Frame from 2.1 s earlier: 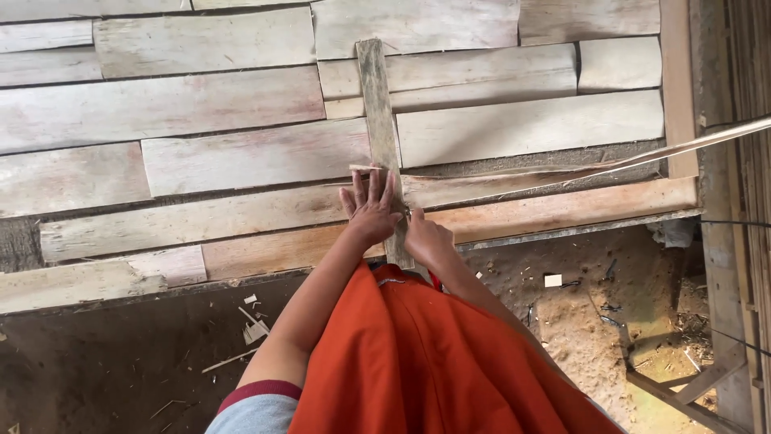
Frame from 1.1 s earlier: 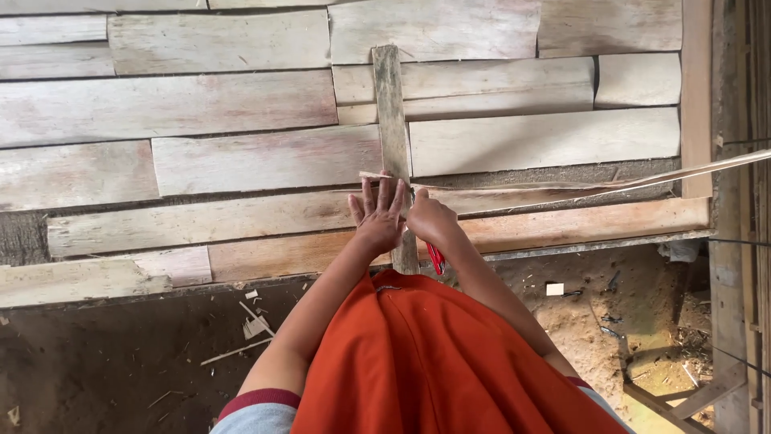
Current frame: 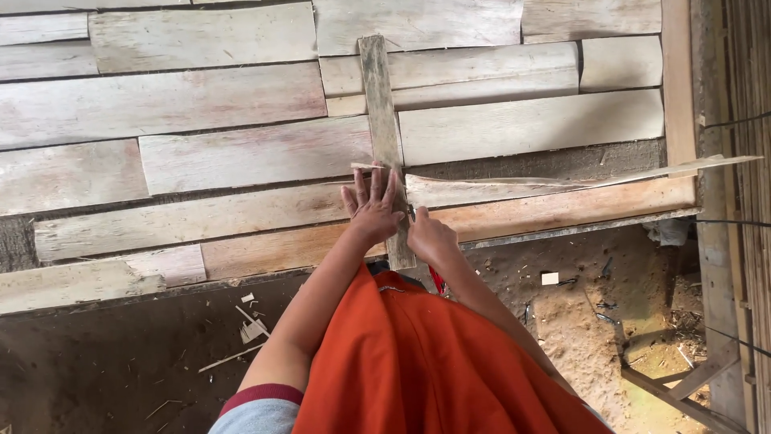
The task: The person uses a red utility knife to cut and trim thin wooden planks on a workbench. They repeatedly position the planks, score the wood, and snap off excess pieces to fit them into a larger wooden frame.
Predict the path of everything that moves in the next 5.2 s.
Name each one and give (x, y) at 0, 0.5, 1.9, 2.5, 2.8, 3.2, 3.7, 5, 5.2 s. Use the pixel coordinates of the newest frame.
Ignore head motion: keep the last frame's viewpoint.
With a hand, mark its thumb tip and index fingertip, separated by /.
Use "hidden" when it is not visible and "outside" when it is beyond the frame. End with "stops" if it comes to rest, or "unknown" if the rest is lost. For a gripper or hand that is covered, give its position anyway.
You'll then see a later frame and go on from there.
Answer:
red utility knife: (432, 268) (426, 258) (422, 246) (426, 259) (430, 273) (433, 274) (428, 242) (426, 256) (428, 269)
right hand: (412, 228)/(415, 227) (405, 213)/(411, 215) (406, 201)/(407, 201) (405, 215)/(409, 213) (413, 233)/(412, 226) (414, 226)/(414, 226) (408, 200)/(412, 200) (406, 216)/(411, 211) (410, 228)/(412, 224)

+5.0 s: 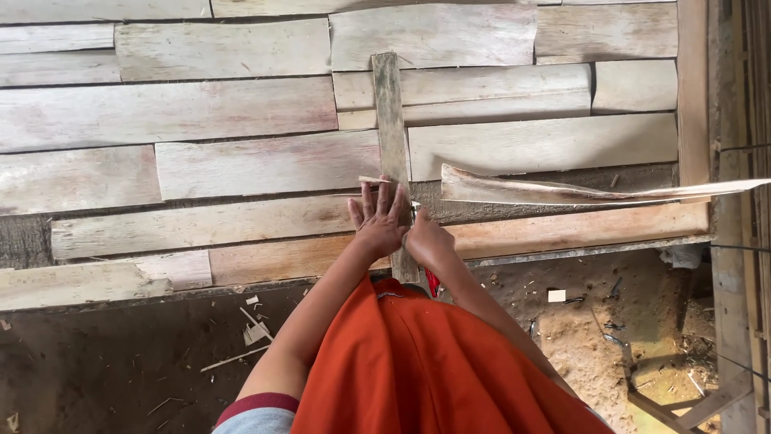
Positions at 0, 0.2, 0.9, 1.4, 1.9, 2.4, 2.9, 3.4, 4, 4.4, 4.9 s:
red utility knife: (429, 271) (430, 285) (423, 249) (418, 227) (414, 226) (447, 240) (425, 211) (429, 234) (441, 223) (449, 223) (433, 228)
weathered wooden straightedge: (394, 165) (393, 165) (392, 164) (393, 165) (395, 166) (423, 139) (437, 137) stops
curled veneer strip: (606, 195) (606, 195) (635, 198) (636, 192) stops
left hand: (409, 230)/(402, 189) (408, 231)/(401, 188) (408, 231)/(401, 189) (395, 227)/(396, 183) (381, 226)/(387, 186) (370, 214)/(379, 190) (386, 221)/(385, 190) (389, 205)/(393, 200) (419, 257)/(418, 256) (371, 213)/(379, 212) (359, 212)/(368, 217)
right hand: (410, 230)/(416, 225) (414, 243)/(416, 239) (462, 218)/(473, 205) (408, 237)/(418, 234) (394, 239)/(417, 230) (425, 223)/(437, 216) (415, 221)/(422, 209) (407, 211)/(412, 207) (422, 207)/(426, 198) (427, 206)/(440, 191) (415, 215)/(425, 201)

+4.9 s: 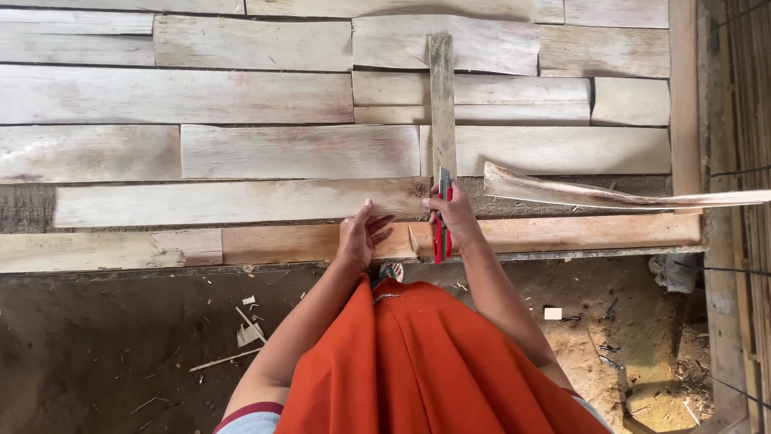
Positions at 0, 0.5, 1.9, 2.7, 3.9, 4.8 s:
red utility knife: (441, 219) (456, 220) (440, 255) (437, 242) stops
left hand: (371, 200)/(379, 207) (397, 211)/(399, 196) (412, 217)/(412, 177) stops
right hand: (425, 205)/(434, 193) (443, 197)/(449, 199) (422, 216)/(427, 213) (419, 198)/(424, 200) (414, 206)/(420, 206) (416, 200)/(421, 201)

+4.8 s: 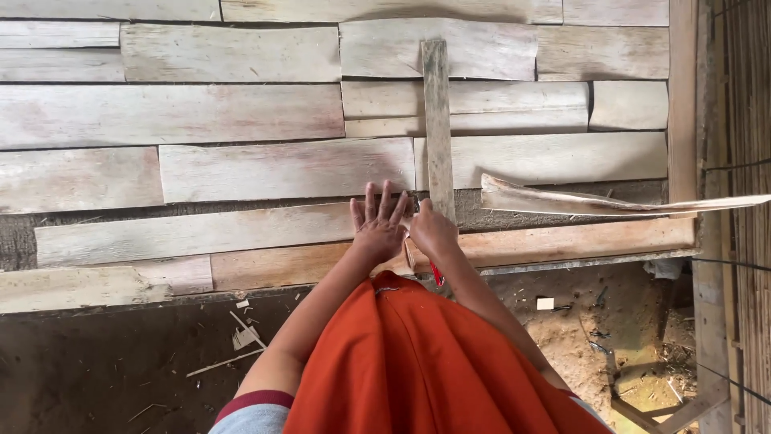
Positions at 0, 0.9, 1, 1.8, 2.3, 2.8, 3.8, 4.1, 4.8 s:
red utility knife: (434, 265) hidden hidden (457, 260) (430, 258) (455, 249) (567, 203) (619, 200) (679, 161)
flat pale veneer plank: (224, 231) (226, 232) (227, 233) (195, 201) (197, 180) (213, 171) (380, 222) (392, 186) (498, 193)
curled veneer strip: (626, 207) (626, 207) (626, 207) (626, 207) (626, 207) (626, 207) (649, 208) (677, 200) (743, 116)
left hand: (407, 232)/(406, 195) (404, 235)/(405, 197) (404, 233)/(405, 195) (439, 215)/(442, 208) (426, 221)/(444, 218) (440, 241)/(445, 194) (523, 245)/(536, 219) (548, 225)/(561, 201) (615, 207)/(640, 170)
right hand: (412, 219)/(417, 219) (436, 218)/(453, 202) (444, 211)/(453, 199) (433, 216)/(437, 212) (436, 209)/(437, 211) (437, 226)/(447, 210) (548, 196)/(545, 189) (596, 173)/(587, 169) (669, 150)/(667, 127)

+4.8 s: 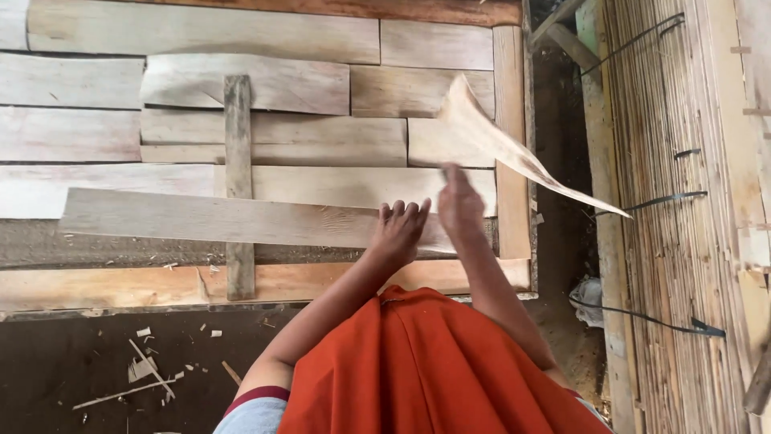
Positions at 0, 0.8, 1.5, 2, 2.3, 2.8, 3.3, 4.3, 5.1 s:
red utility knife: (458, 199) (466, 198) (433, 219) (434, 222) (436, 222) (438, 219) hidden hidden hidden
flat pale veneer plank: (265, 223) (327, 244) (331, 241) (335, 242) (334, 242) (336, 241) (343, 244) (310, 242) (301, 246)
left hand: (405, 244)/(426, 207) (413, 262)/(422, 210) (418, 265)/(428, 222) (418, 259)/(424, 225) (416, 257)/(421, 228) (420, 254)/(420, 232) (292, 229)/(293, 220) (246, 222)/(219, 209) (229, 211)/(223, 204)
right hand: (448, 188)/(442, 165) (466, 212)/(462, 201) (431, 229)/(435, 224) (429, 228)/(434, 224) (432, 236)/(436, 227) (436, 235)/(439, 226) (325, 236)/(323, 228) (242, 265)/(241, 229) (240, 267)/(237, 230)

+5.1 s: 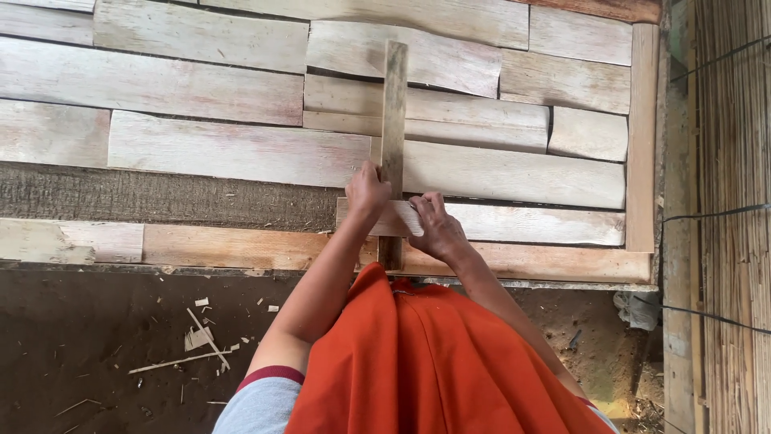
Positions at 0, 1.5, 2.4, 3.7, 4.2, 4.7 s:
weathered wooden straightedge: (393, 154) (331, 147) stops
left hand: (387, 184)/(378, 177) (398, 238)/(411, 198) (395, 235)/(411, 205) (401, 243)/(413, 206) (400, 234)/(417, 203) (409, 235)/(420, 205)
right hand: (412, 239)/(411, 202) (430, 236)/(428, 201) (451, 242)/(451, 207) (443, 240)/(439, 210) (446, 238)/(441, 208) (455, 236)/(453, 210)

